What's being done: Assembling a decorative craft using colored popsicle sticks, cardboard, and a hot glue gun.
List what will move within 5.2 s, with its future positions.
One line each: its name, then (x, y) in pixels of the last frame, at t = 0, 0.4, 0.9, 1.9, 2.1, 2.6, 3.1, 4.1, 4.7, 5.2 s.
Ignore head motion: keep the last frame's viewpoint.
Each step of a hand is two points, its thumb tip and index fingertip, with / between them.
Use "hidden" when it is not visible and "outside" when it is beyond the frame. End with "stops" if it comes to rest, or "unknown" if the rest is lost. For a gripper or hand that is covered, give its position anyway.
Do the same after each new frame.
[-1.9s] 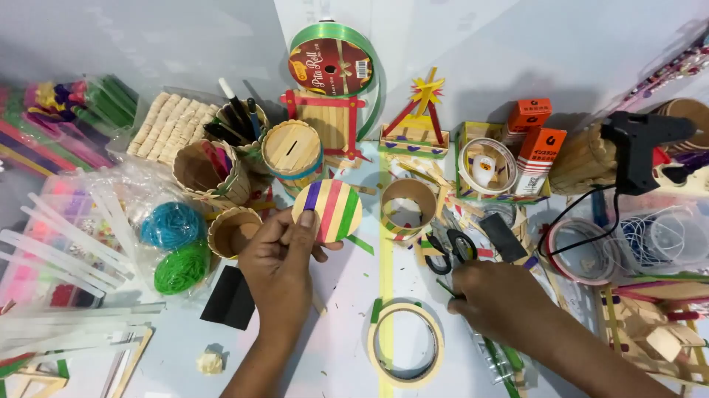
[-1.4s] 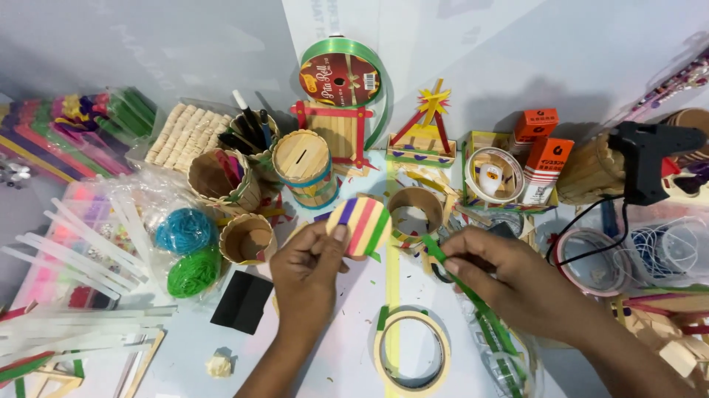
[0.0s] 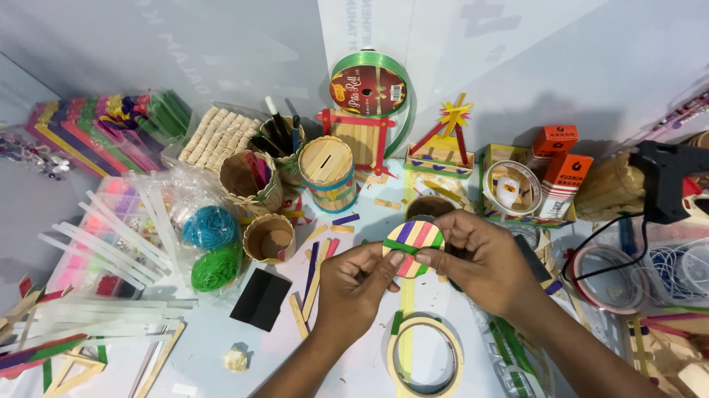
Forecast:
round striped popsicle-stick disc: (413, 248) (412, 249) (403, 242) (397, 243) (397, 242) (388, 239) (388, 240) (368, 236) (392, 288) (398, 294)
long green popsicle stick: (410, 250) (407, 250) (407, 245) (401, 246) (401, 245) (396, 243) (393, 243) (378, 246) (397, 305) (403, 309)
masking tape roll: (424, 357) (424, 357) (424, 357) (424, 357) (424, 357) (424, 357) (424, 357) (424, 357) (495, 343) (504, 312)
left hand: (402, 256)/(408, 257) (401, 256)/(403, 270) (391, 249)/(392, 268) (383, 244)/(390, 261) (384, 244)/(389, 256) (375, 240)/(380, 264) (376, 240)/(383, 252) (360, 233)/(333, 265) (392, 279)/(370, 296) (397, 284)/(372, 301)
right hand: (419, 257)/(420, 242) (416, 257)/(419, 245) (435, 252)/(432, 260) (423, 258)/(421, 262) (426, 256)/(421, 256) (432, 243)/(426, 257) (424, 258)/(416, 253) (413, 293)/(423, 296) (499, 315)/(497, 305) (447, 336)/(448, 327)

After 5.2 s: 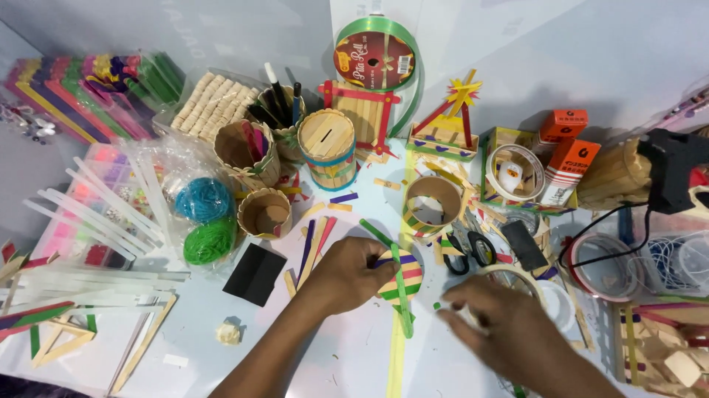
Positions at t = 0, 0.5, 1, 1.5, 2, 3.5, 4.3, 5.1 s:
long green popsicle stick: (401, 290) (393, 284) (403, 298) (404, 297) (403, 299) (430, 278) (388, 259) (374, 236)
black hot glue gun: (675, 161) (675, 161) (675, 161) (675, 161) (675, 161) (675, 161) (695, 147) (677, 159)
short green stick offcut: (408, 316) (406, 312) hidden hidden hidden hidden (441, 290) (441, 290)
left hand: (396, 265)/(371, 281) (386, 258)/(355, 270) (396, 272)/(368, 281) (391, 284)/(389, 260) (393, 284)/(388, 260) (392, 277)/(390, 278) (391, 234)/(402, 240) (389, 257)/(379, 254)
right hand: (444, 318)/(445, 309) (412, 322)/(415, 317) (430, 299)/(425, 287) (409, 322)/(404, 264) (407, 319)/(392, 266) (449, 319)/(447, 303) (589, 180)/(619, 166) (651, 183)/(704, 148)

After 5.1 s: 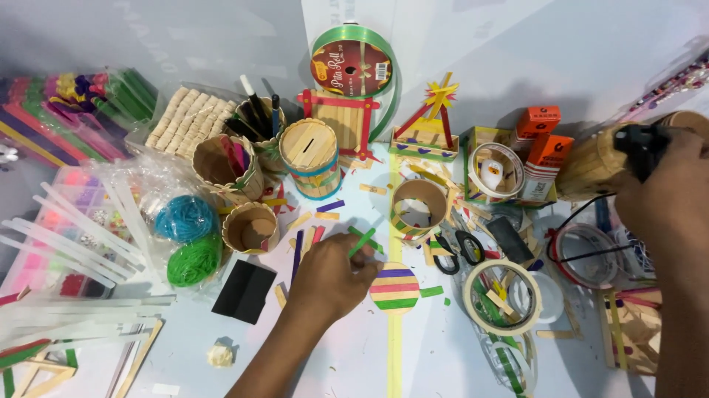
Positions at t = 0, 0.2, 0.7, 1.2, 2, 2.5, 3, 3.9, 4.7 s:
black hot glue gun: (642, 148) (669, 139) (570, 189) (441, 248) (422, 250) (422, 255) (422, 262) (423, 282) (423, 292)
left hand: (378, 263)/(367, 261) (380, 267)/(369, 269) (379, 268)/(372, 273) (379, 267)/(371, 277) (375, 268)/(368, 277) (377, 268)/(366, 279) stops
right hand: (621, 172)/(666, 136) (638, 159)/(645, 137) (591, 244)/(590, 201) (448, 270)/(451, 277) (427, 270)/(414, 265) (428, 275)/(427, 276) (428, 283)/(415, 278) (430, 302)/(427, 301) (434, 310)/(426, 308)

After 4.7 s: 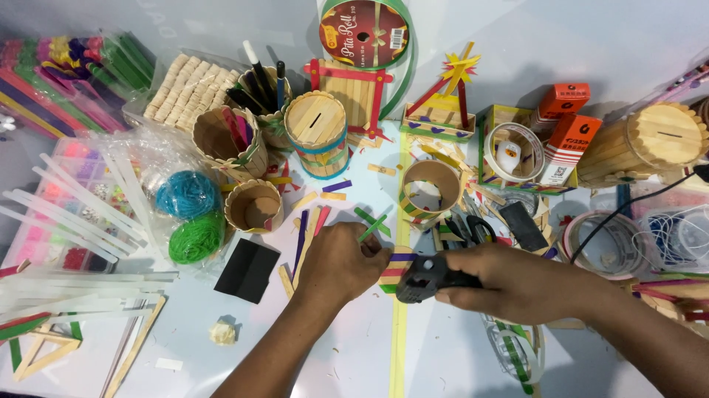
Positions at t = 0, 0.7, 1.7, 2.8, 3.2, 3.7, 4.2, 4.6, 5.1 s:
long green popsicle stick: (373, 227) (373, 228) (375, 236) (412, 281) (404, 284) stops
black hot glue gun: (433, 277) (686, 120) (678, 113) (669, 125) stops
left hand: (388, 252)/(371, 264) (386, 250)/(372, 264) (378, 224)/(392, 240) (407, 239)/(405, 229) (405, 243)/(403, 234) (398, 227)/(398, 236) (397, 238)/(399, 229) (400, 248)/(400, 228) (398, 252)/(400, 230)
right hand: (444, 296)/(434, 294) (676, 145)/(655, 151) (664, 133)/(708, 94) (417, 301)/(413, 290) (402, 337)/(405, 297) stops

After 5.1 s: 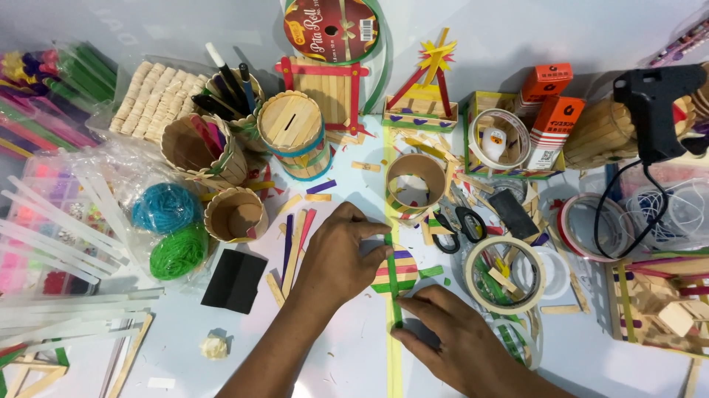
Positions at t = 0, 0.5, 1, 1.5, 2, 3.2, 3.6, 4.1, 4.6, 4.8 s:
round striped popsicle-stick disc: (395, 272) (395, 271) (393, 272) (393, 271) (393, 269) (399, 274) (413, 274) (414, 252) (406, 266) (412, 273)
long green popsicle stick: (393, 281) (394, 279) (392, 279) (393, 276) (392, 273) (402, 283) (412, 281) (416, 257) (415, 267) (431, 276)
left hand: (389, 250)/(388, 228) (389, 251)/(390, 228) (390, 250)/(385, 225) (391, 250)/(383, 230) (385, 244)/(389, 231) (389, 242)/(390, 236) (415, 254)/(409, 255) (405, 248)/(396, 240) (417, 269)/(406, 259) (427, 280)/(413, 268)
right hand: (395, 335)/(396, 299) (387, 331)/(392, 290) (383, 331)/(395, 296) (386, 325)/(392, 290) (385, 327)/(392, 287) (409, 292)/(405, 278) (417, 290)/(409, 282) (435, 277)/(440, 273) (440, 282)/(446, 270) (435, 285)/(441, 265)

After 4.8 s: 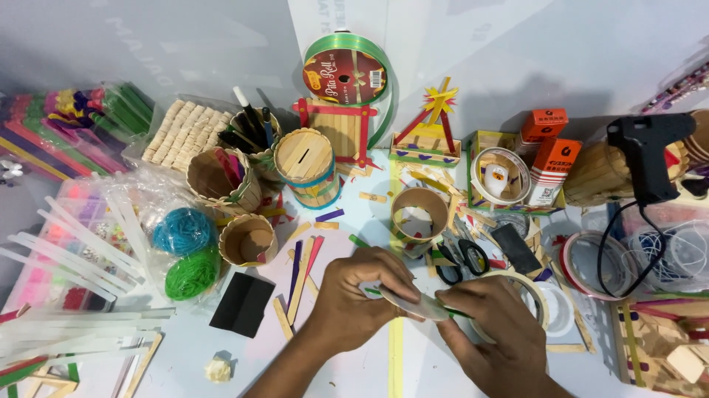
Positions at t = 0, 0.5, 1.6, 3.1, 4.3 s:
round striped popsicle-stick disc: (414, 303) (430, 303) (428, 292) (363, 252) (360, 257)
long green popsicle stick: (432, 306) (437, 307) (427, 298) (398, 223) (395, 227)
black-handled scissors: (459, 255) (459, 255) (459, 255) (458, 256) (494, 293)
left hand: (428, 310)/(415, 298) (421, 303)/(414, 291) (417, 283)/(412, 279) (370, 248)/(370, 248) (371, 250)/(374, 259)
right hand: (436, 316)/(442, 296) (438, 315)/(440, 307) (440, 308)/(442, 313) (481, 282)/(481, 249) (474, 303)/(469, 260)

